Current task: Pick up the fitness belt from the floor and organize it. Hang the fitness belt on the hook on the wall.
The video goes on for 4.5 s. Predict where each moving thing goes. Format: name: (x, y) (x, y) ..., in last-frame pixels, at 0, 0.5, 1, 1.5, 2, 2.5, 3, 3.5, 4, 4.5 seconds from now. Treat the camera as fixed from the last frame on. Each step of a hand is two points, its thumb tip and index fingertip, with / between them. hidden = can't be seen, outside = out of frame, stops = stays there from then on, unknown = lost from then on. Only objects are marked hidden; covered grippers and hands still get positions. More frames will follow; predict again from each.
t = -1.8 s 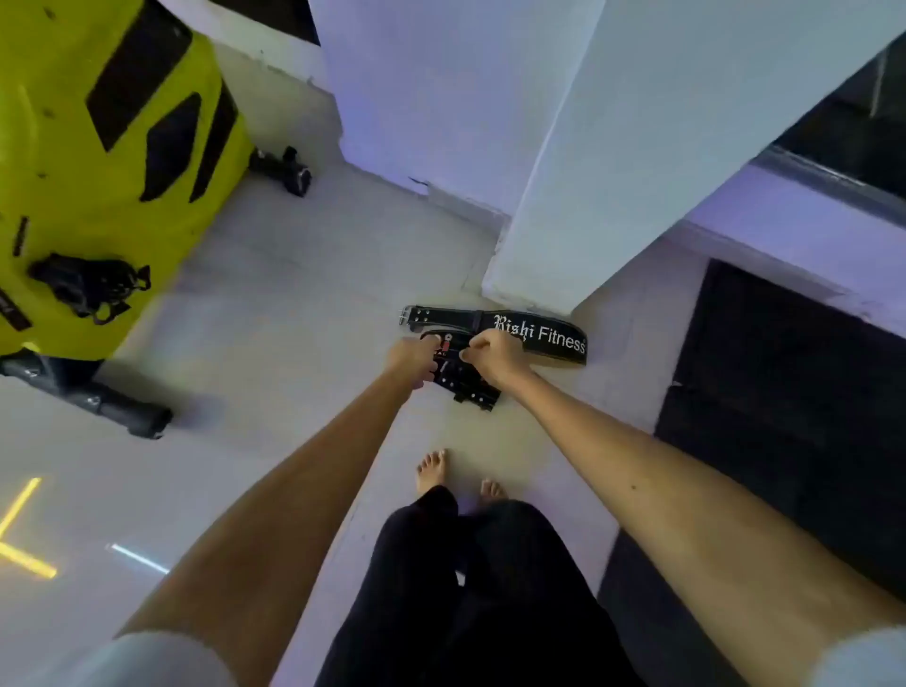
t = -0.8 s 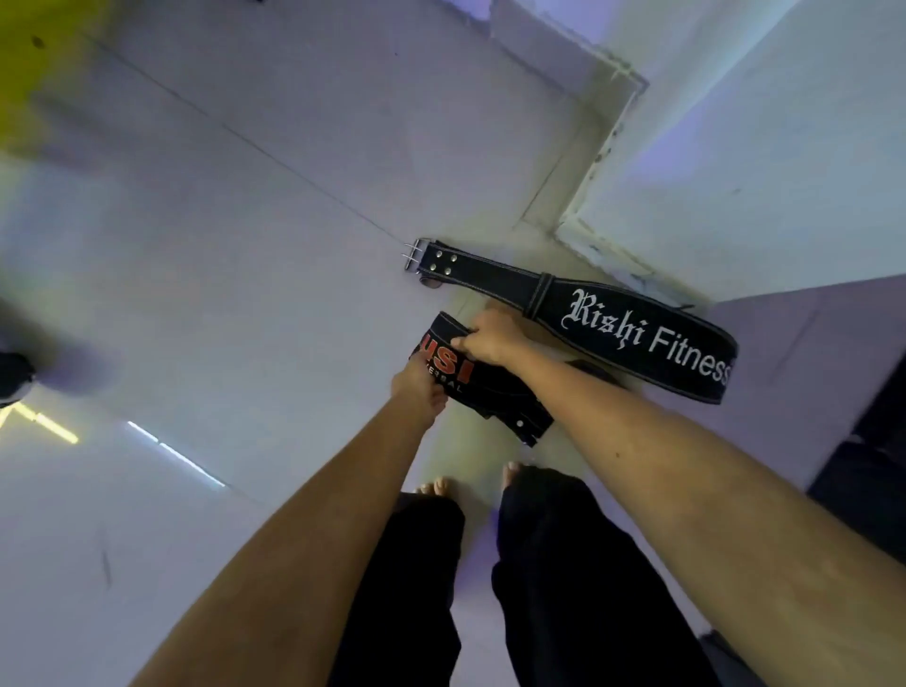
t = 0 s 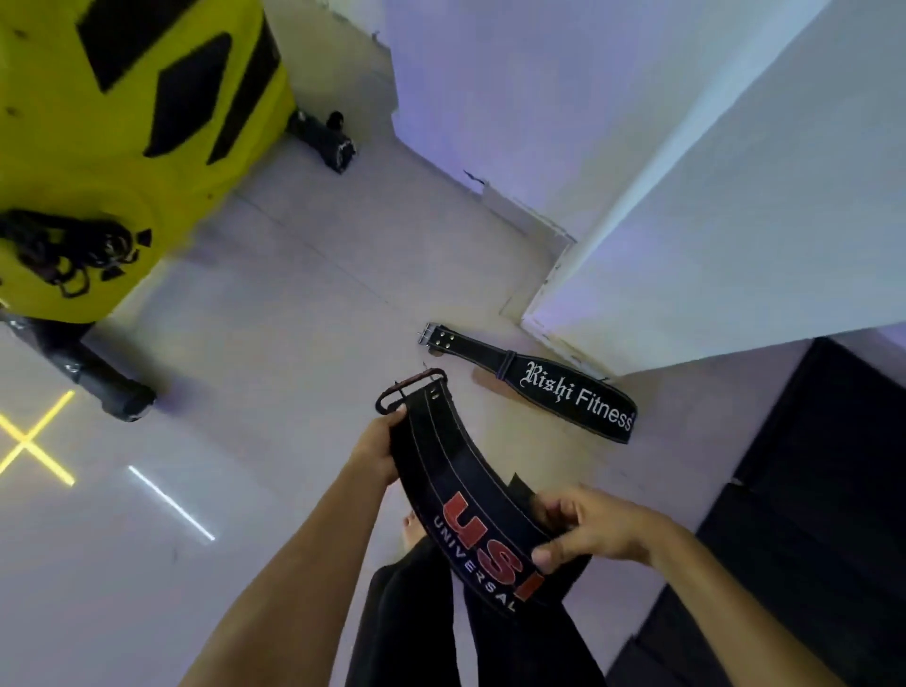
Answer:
black USI weightlifting belt with red logo: (471, 517) (476, 467) (461, 433) outside hidden hidden hidden hidden hidden hidden
left hand: (411, 414)/(425, 421) (450, 425)/(456, 427) (441, 485)/(428, 431) unknown
right hand: (533, 561)/(528, 546) (511, 392)/(493, 412) (545, 318)/(488, 362) unknown

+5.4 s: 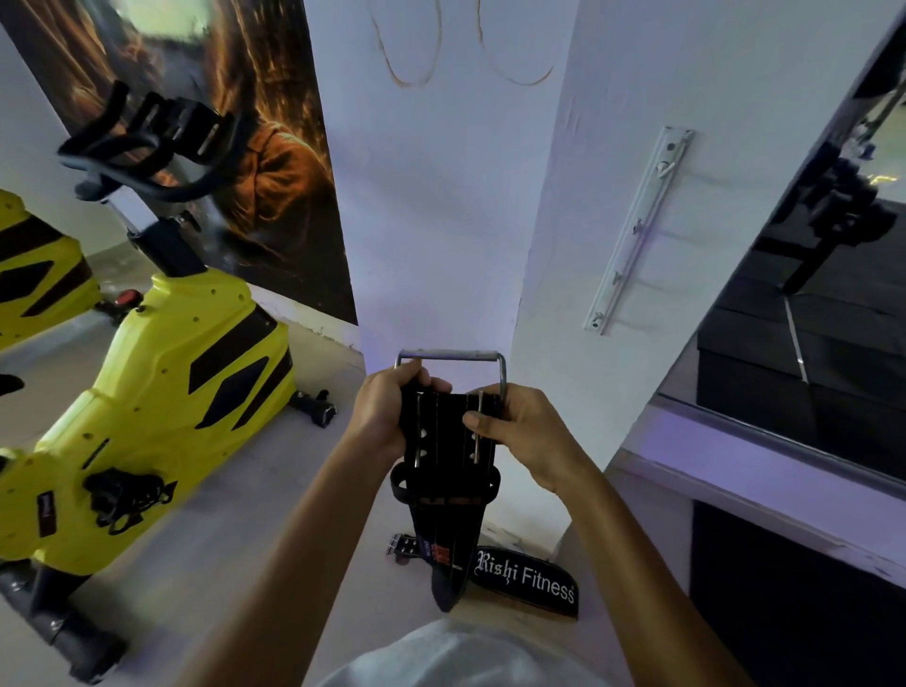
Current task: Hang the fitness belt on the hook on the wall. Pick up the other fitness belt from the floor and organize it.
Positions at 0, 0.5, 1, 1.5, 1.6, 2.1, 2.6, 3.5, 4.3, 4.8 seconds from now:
black USI weightlifting belt with red logo: (447, 496) (482, 478) (612, 332) (716, 78) (723, 41) (733, 9) (708, 50) (668, 143) stops
black Rishi Fitness weightlifting belt: (503, 572) (503, 572) (503, 572) (503, 572) (503, 572) (503, 572) (503, 572) (503, 572) (503, 572) (467, 589)
left hand: (420, 364)/(426, 384) (465, 294)/(481, 300) (650, 71)/(652, 104) outside outside outside outside (449, 358)/(459, 362) (428, 562)/(431, 564) (436, 564)/(435, 577)
right hand: (464, 420)/(464, 407) (550, 311)/(527, 319) (748, 106)/(757, 81) outside outside outside outside (482, 340)/(482, 342) (437, 565)/(441, 561) (438, 569)/(449, 565)

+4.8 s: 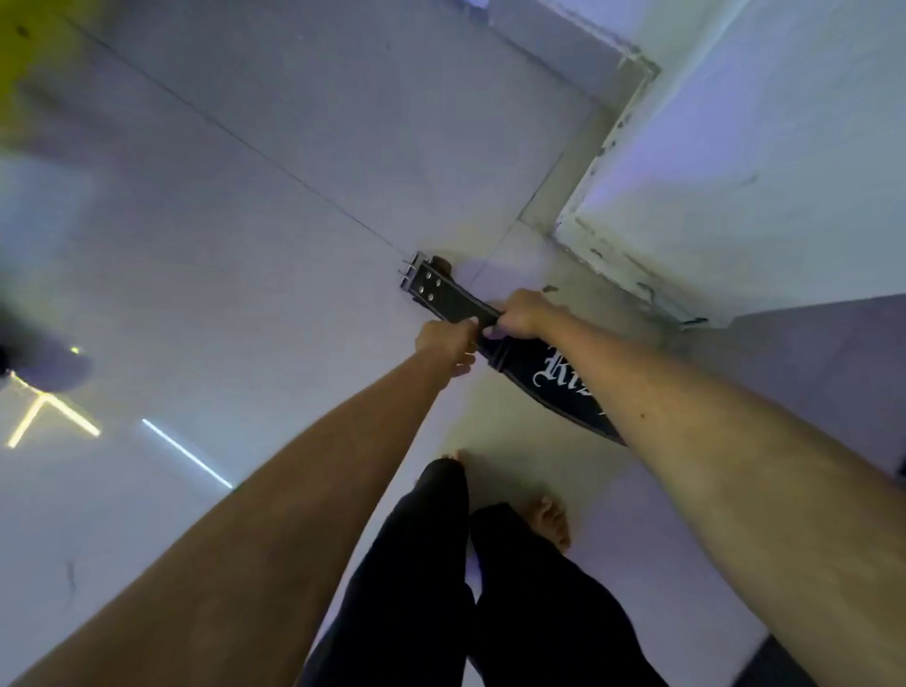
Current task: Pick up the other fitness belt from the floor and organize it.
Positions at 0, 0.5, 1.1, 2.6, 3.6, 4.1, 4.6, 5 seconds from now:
black Rishi Fitness weightlifting belt: (535, 361) (458, 439) hidden hidden hidden hidden hidden hidden
left hand: (477, 321)/(474, 343) (360, 213)/(390, 245) unknown
right hand: (481, 330)/(504, 321) (405, 379)/(399, 367) unknown

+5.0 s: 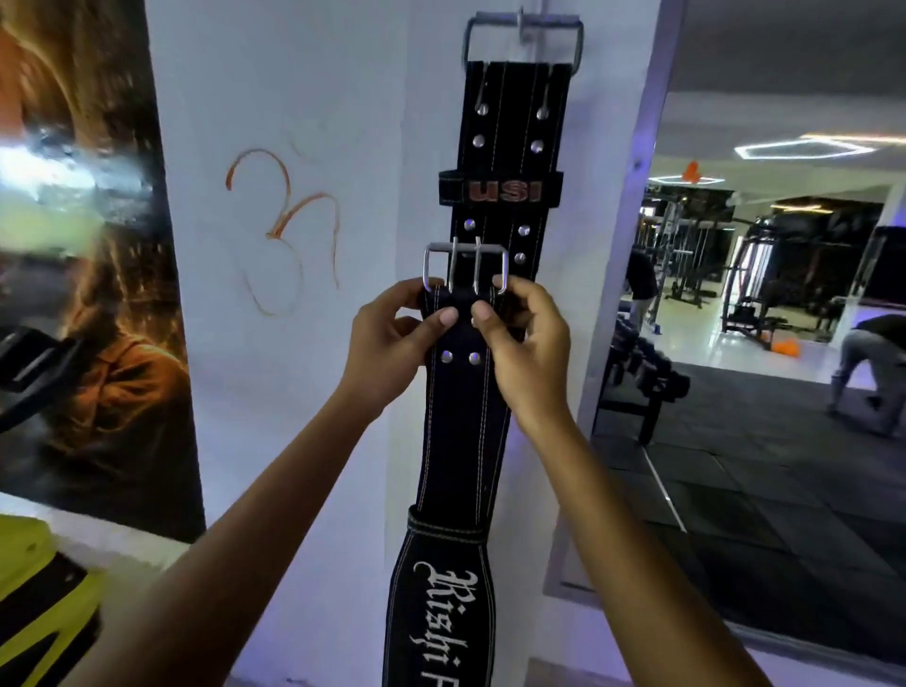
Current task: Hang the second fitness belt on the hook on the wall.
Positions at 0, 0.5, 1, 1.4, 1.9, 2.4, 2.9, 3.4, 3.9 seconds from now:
black Rishi Fitness weightlifting belt: (450, 517) (524, 265) (510, 212) (504, 238) (503, 264) (486, 308) (491, 338) (488, 341) (482, 348)
left hand: (448, 312)/(441, 290) outside outside outside (490, 158)/(486, 170) (461, 320)/(473, 323) (458, 458)/(462, 448) (456, 457)/(460, 447) (455, 455)/(438, 443)
right hand: (477, 302)/(497, 281) outside outside outside (503, 154)/(507, 165) (517, 311)/(506, 314) (495, 433)/(496, 432) (493, 433)/(497, 436) (497, 454)/(512, 439)

